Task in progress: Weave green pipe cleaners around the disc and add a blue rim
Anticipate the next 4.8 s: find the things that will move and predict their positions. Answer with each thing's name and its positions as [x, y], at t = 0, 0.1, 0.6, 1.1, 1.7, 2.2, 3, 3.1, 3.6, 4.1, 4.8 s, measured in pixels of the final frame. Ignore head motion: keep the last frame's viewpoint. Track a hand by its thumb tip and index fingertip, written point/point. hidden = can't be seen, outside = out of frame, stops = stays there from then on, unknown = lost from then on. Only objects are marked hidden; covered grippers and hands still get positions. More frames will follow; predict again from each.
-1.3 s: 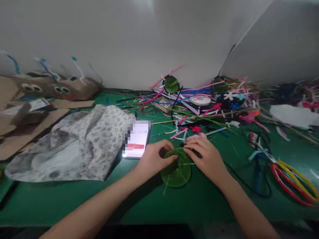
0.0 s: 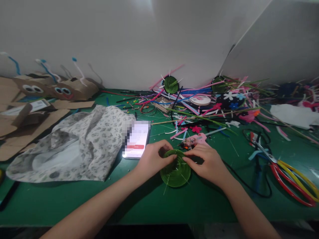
left hand: [174, 156]/[172, 153] [174, 156]/[172, 153] [174, 157]/[172, 148] [174, 159]/[177, 153] [174, 159]/[178, 152] [173, 159]/[178, 152] [174, 159]/[178, 152] [174, 159]/[178, 152] [174, 160]/[178, 152] [175, 160]/[179, 153] [175, 161]/[179, 148]
right hand: [186, 158]/[184, 156] [185, 158]/[183, 156] [187, 155]/[184, 154] [185, 154]/[180, 152] [185, 153]/[179, 151] [188, 155]/[183, 150] [188, 153]/[184, 150] [186, 154]/[184, 151] [186, 150]/[183, 150] [183, 150]/[181, 152] [187, 151]/[185, 143]

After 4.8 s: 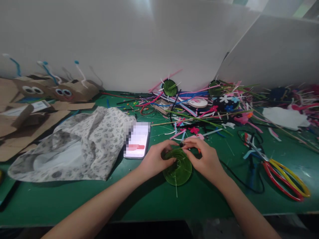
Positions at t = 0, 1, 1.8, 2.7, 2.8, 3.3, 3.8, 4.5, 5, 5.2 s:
right hand: [186, 150]/[184, 143] [188, 156]/[187, 151] [184, 151]/[184, 146] [188, 147]/[190, 145] [185, 151]/[184, 149] [179, 152]/[177, 151] [180, 149]/[179, 153] [185, 145]/[182, 142] [184, 146]/[181, 145] [184, 145]/[181, 145]

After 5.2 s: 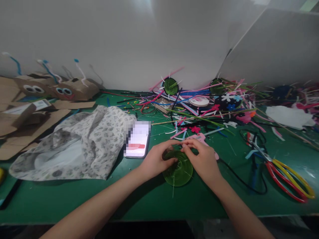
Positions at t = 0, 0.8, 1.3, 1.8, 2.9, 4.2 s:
left hand: [176, 160]/[182, 144] [176, 160]/[183, 143] [176, 160]/[182, 142] [176, 160]/[183, 143] [176, 159]/[179, 152] [174, 160]/[180, 151]
right hand: [185, 145]/[182, 145] [185, 145]/[182, 144] [186, 144]/[185, 145] [186, 144]/[184, 144] [183, 150]/[182, 149] [187, 157]/[185, 147]

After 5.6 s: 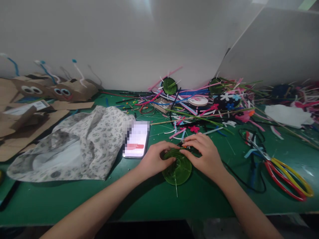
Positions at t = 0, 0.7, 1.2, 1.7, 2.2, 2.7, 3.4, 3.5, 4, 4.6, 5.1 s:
right hand: [184, 150]/[184, 147] [189, 143]/[187, 144] [185, 150]/[182, 150] [197, 139]/[204, 141] [199, 145]/[204, 143] [203, 146]/[210, 145] [204, 148]/[210, 146] stops

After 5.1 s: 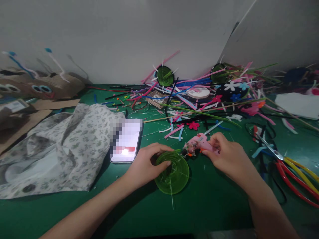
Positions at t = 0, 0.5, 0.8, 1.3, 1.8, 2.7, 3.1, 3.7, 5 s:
pink hot glue gun: [201, 143] [201, 143] [203, 140] [201, 141] [201, 142] [202, 141] [202, 142] [202, 141] [208, 135]
right hand: [206, 150]/[212, 146] [201, 152]/[211, 146] [205, 148]/[214, 145] [203, 149]/[212, 146] [202, 148]/[213, 146] [203, 149]/[214, 146] [204, 150]/[215, 147] [204, 149]/[216, 147] [209, 138]/[211, 135]

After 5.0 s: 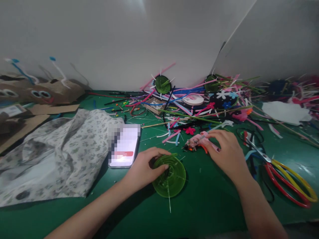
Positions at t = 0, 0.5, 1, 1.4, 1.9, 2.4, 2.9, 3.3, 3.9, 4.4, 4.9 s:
green woven pipe cleaner disc: [169, 177] [169, 175] [174, 174] [174, 176] [174, 176] [174, 176] [175, 177] stops
pink hot glue gun: [203, 139] [204, 142] [204, 142] [204, 142] [204, 142] [204, 142] [203, 140] [202, 140] [196, 140] [194, 142] [194, 142]
left hand: [166, 165]/[171, 156] [165, 163]/[169, 155] [165, 162]/[169, 148] [164, 165]/[169, 154] [164, 165]/[170, 157] [163, 165]/[170, 160] [164, 165]/[170, 160] [164, 165]/[171, 160] stops
right hand: [204, 142]/[205, 139] [182, 164]/[182, 151] [185, 160]/[181, 152] [184, 161]/[179, 156] [183, 161]/[180, 158] [183, 160]/[180, 159] [205, 143]/[213, 143] [203, 147]/[209, 144] [198, 148]/[207, 148] [197, 150]/[205, 151] [197, 151]/[206, 152]

